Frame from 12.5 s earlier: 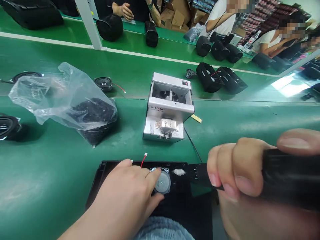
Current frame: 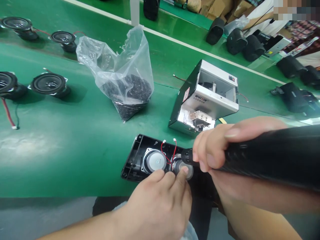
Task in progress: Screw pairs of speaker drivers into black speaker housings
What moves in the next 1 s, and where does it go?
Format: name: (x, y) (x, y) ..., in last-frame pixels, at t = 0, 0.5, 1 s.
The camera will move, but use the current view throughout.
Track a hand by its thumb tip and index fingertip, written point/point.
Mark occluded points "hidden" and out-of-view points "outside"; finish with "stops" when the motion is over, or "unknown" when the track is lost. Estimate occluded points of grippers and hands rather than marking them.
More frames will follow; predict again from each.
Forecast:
black speaker housing with two drivers: (165, 165) (164, 165) (171, 169)
left hand: (183, 196)/(185, 182) (183, 190)/(183, 182) (172, 200)/(169, 176)

